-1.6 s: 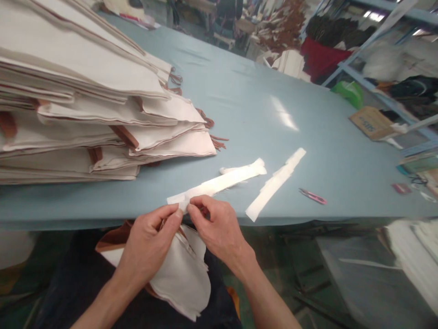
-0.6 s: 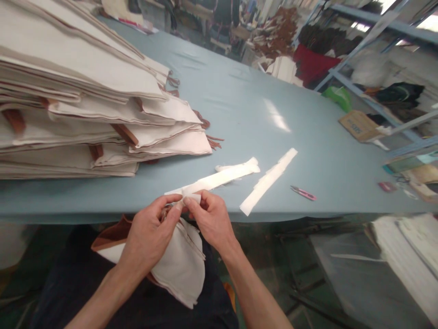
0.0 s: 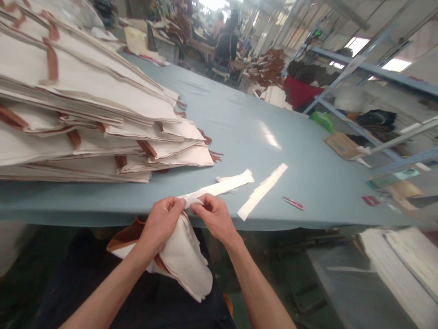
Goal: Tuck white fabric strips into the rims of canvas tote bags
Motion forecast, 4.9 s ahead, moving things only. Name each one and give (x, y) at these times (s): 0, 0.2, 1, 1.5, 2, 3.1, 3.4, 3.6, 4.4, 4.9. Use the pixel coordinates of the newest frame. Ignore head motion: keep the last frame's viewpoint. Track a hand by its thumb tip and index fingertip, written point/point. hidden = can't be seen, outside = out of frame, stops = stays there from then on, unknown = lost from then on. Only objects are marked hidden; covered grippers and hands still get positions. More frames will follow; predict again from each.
cream canvas tote bag with brown lining: (178, 256) (180, 257) (174, 268) (171, 262) (166, 252) (142, 317) outside outside outside outside
white fabric strip: (214, 189) (214, 190) (236, 177) (245, 172) (276, 148) (106, 273) (152, 275) (150, 279) (92, 305) (99, 313)
left hand: (189, 198)/(181, 214) (189, 196)/(180, 212) (191, 216)/(190, 196) stops
right hand: (191, 203)/(195, 212) (203, 195)/(204, 205) unknown

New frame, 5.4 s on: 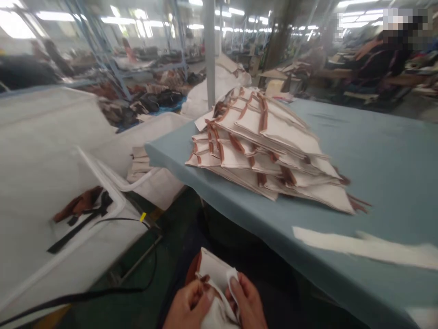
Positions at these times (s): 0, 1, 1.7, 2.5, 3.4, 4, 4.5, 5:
cream canvas tote bag with brown lining: (214, 294) (236, 313) (242, 320) (241, 314) (243, 304) (241, 306) (239, 302) (240, 299)
white fabric strip: (233, 277) (247, 303) (254, 299) (261, 299) (271, 305) (256, 323) outside outside
right hand: (229, 274)/(228, 295) (244, 289)/(247, 311) (250, 288)/(251, 299) (252, 281)/(253, 295) (253, 286)/(260, 298) (254, 309)/(247, 306) (254, 308)/(239, 295) (256, 288)/(253, 295)

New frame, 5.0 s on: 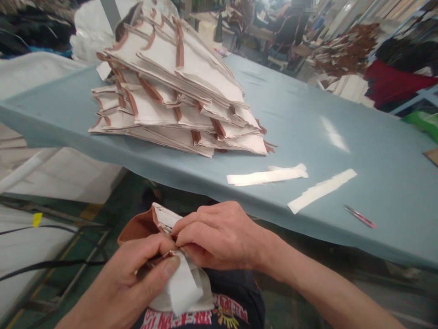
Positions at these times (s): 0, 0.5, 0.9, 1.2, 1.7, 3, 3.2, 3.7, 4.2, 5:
cream canvas tote bag with brown lining: (164, 260) (173, 269) (175, 262) (160, 273) (150, 281) (164, 292) (160, 292) (174, 271) (167, 269) (155, 262)
white fabric strip: (182, 283) (176, 271) (186, 258) (165, 298) (154, 284) (177, 289) (176, 288) (178, 280) (170, 266) (172, 222)
left hand: (177, 253)/(163, 283) (176, 245)/(160, 269) (182, 232)/(176, 254) (163, 246)/(172, 250) (150, 245)/(141, 260) (163, 262)/(164, 260) (165, 255)/(146, 275) (193, 250)/(164, 266) (187, 230)/(153, 248) (179, 200)/(152, 224)
right hand: (179, 243)/(179, 249) (181, 239)/(183, 246) (187, 229)/(186, 229) (138, 302)/(141, 232) (141, 266)/(166, 252) (188, 263)/(186, 268) (185, 262)/(183, 271) (186, 250)/(192, 261) (194, 229)/(208, 241) (181, 215)/(182, 223)

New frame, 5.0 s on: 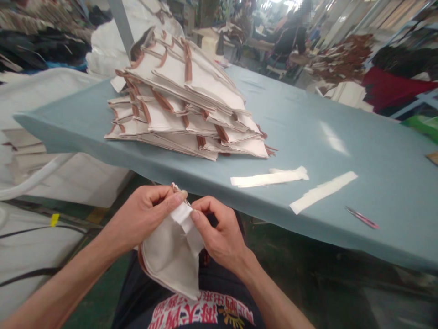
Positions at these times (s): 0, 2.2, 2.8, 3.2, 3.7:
cream canvas tote bag with brown lining: (170, 251) (190, 256) (190, 248) (188, 243) (226, 240)
white fabric strip: (183, 218) (207, 202) (197, 199) (206, 186) (239, 169)
left hand: (190, 197)/(165, 219) (205, 233)/(192, 258) (202, 225)/(200, 245) (213, 222)/(203, 225) (211, 207)/(205, 232)
right hand: (192, 211)/(192, 219) (202, 211)/(208, 222) (199, 208)/(213, 218) (208, 189)/(214, 202) (245, 162)/(244, 186)

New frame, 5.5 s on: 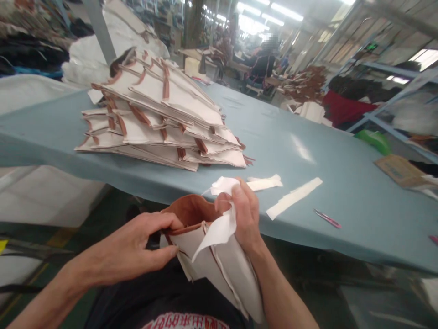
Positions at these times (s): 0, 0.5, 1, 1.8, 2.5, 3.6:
cream canvas tote bag with brown lining: (216, 258) (209, 257) (210, 257) (212, 280) (205, 284) (182, 278)
white fabric strip: (224, 215) (239, 203) (239, 207) (231, 251) (220, 243) (190, 209)
left hand: (174, 242)/(181, 247) (171, 219)/(179, 248) (177, 230)/(171, 251) (206, 261)/(205, 272) (200, 258)/(195, 277) (169, 249)/(162, 270)
right hand: (229, 181)/(227, 201) (238, 173)/(244, 192) (245, 173)/(243, 195) (241, 207)/(230, 230) (211, 199)/(209, 216) (179, 220)/(184, 227)

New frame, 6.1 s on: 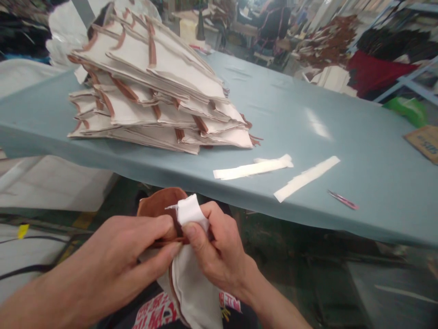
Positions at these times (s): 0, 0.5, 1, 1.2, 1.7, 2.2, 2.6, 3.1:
cream canvas tote bag with brown lining: (185, 270) (181, 256) (193, 271) (206, 272) (193, 273) (188, 269) (191, 262) (192, 261)
white fabric strip: (191, 212) (202, 187) (220, 171) (196, 175) (189, 188) (195, 216) (201, 222) (201, 227)
left hand: (174, 242)/(161, 261) (186, 294)/(149, 310) unknown
right hand: (183, 226)/(190, 233) (197, 196)/(202, 208) (218, 174)/(219, 199) (188, 177)/(203, 203) (182, 188)/(190, 203) (187, 215)/(197, 230) (185, 233)/(198, 243) (197, 236)/(210, 243)

